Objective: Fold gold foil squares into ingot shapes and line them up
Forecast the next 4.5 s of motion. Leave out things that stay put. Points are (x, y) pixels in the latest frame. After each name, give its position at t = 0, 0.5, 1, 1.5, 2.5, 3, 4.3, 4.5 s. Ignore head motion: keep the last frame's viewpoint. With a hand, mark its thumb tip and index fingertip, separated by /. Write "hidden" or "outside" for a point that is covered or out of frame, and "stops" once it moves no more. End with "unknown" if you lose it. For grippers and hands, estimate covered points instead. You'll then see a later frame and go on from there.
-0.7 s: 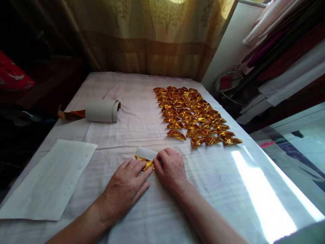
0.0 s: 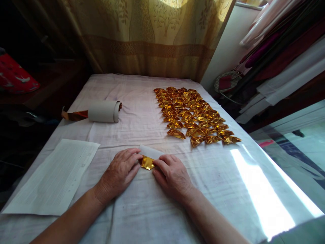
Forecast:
left hand: (137, 164)/(142, 159) (141, 165)/(142, 160) (142, 165)/(142, 165) (143, 164)/(143, 166) (143, 162)/(145, 159) (144, 162)/(146, 158) (139, 165)/(145, 159) (131, 168)/(141, 163)
right hand: (155, 169)/(153, 163) (156, 170)/(153, 165) (158, 165)/(155, 163) (157, 160)/(157, 164) (157, 155)/(158, 157) (148, 170)/(147, 152) (151, 176)/(149, 155) (151, 175)/(149, 155)

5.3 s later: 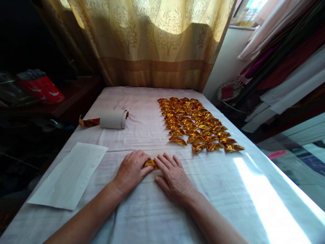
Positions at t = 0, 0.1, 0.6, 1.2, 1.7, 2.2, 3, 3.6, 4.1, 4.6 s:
gold foil ingot: (150, 164) (154, 165) (157, 162) (153, 158) (151, 160) (153, 161) (151, 161) (150, 164) (153, 163) (154, 163)
left hand: (151, 166)/(149, 164) (150, 166)/(149, 164) (152, 167)/(158, 166) (146, 163)/(150, 161) (142, 163)/(147, 165) (149, 173)/(149, 172) (151, 174)/(150, 171) (151, 174)/(150, 171) (150, 175)/(148, 173) (144, 172)/(151, 173)
right hand: (157, 177)/(154, 160) (160, 175)/(157, 159) (164, 167)/(160, 168) (161, 170)/(158, 171) (160, 169)/(155, 168) (155, 175)/(153, 177) (153, 169)/(154, 170) (153, 168)/(155, 167) (164, 159)/(157, 155) (167, 161)/(157, 154)

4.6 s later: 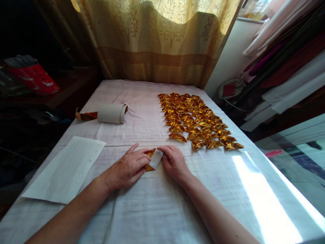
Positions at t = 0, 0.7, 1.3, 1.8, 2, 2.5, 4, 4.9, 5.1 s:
gold foil ingot: (153, 159) (148, 159) (149, 155) (149, 155) (149, 155) (148, 156) (146, 158) stops
left hand: (143, 167)/(150, 169) (142, 162)/(143, 164) (152, 168)/(151, 168) (152, 167)/(154, 166) (152, 167)/(154, 166) (151, 170)/(153, 167) (137, 163)/(140, 161) stops
right hand: (166, 157)/(156, 150) (156, 167)/(152, 166) (157, 163)/(154, 163) (155, 163)/(155, 162) (154, 163)/(155, 161) (158, 162)/(154, 162) (157, 165)/(153, 165) (150, 167)/(150, 163) (151, 163)/(150, 162)

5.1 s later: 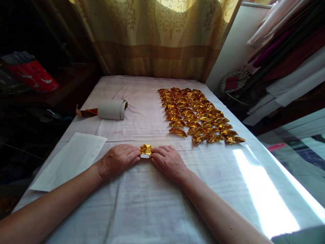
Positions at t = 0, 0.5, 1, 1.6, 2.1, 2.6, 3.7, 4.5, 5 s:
gold foil ingot: (146, 152) (148, 151) (149, 152) (149, 152) (147, 151) (151, 152) (160, 152) (157, 158) (157, 158)
left hand: (140, 158)/(141, 155) (142, 153)/(141, 154) (143, 151)/(141, 153) (142, 150)/(140, 152) (142, 149)/(141, 152) (144, 160)/(149, 149) (150, 155)/(150, 156) stops
right hand: (152, 158)/(151, 157) (155, 154)/(154, 155) (154, 155)/(156, 156) (158, 150)/(158, 152) (148, 164)/(148, 148) (153, 163)/(154, 148) (170, 164)/(168, 149) (166, 154)/(167, 151) (162, 170)/(161, 153)

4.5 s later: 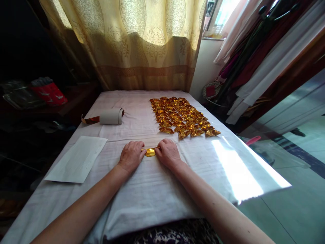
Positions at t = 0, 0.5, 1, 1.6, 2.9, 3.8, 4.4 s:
gold foil ingot: (150, 152) (149, 153) (150, 153) (148, 136) (149, 132) (150, 134) (163, 128)
left hand: (144, 151)/(143, 149) (144, 150)/(143, 150) (144, 153)/(141, 150) (143, 140)/(144, 138) (143, 141)/(144, 140) (143, 142)/(144, 144) (146, 142)/(146, 144)
right hand: (157, 148)/(158, 147) (154, 160)/(153, 148) (157, 154)/(155, 149) (155, 141)/(154, 142) (157, 139)/(155, 141) (157, 140)/(154, 142) (172, 134)/(172, 137)

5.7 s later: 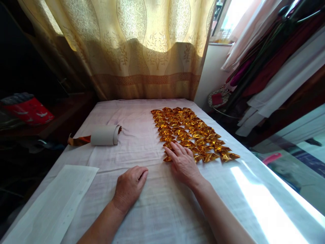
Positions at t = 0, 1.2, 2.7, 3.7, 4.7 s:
white-backed foil square: hidden hidden hidden (125, 144) (140, 176)
left hand: (145, 172)/(146, 173) (143, 170)/(146, 172) (117, 156)/(124, 167) (99, 154)/(103, 151) (136, 179)/(136, 171)
right hand: (174, 160)/(165, 148) (172, 139)/(163, 133) (130, 136)/(128, 127) (135, 150)/(134, 142) (151, 190)/(146, 180)

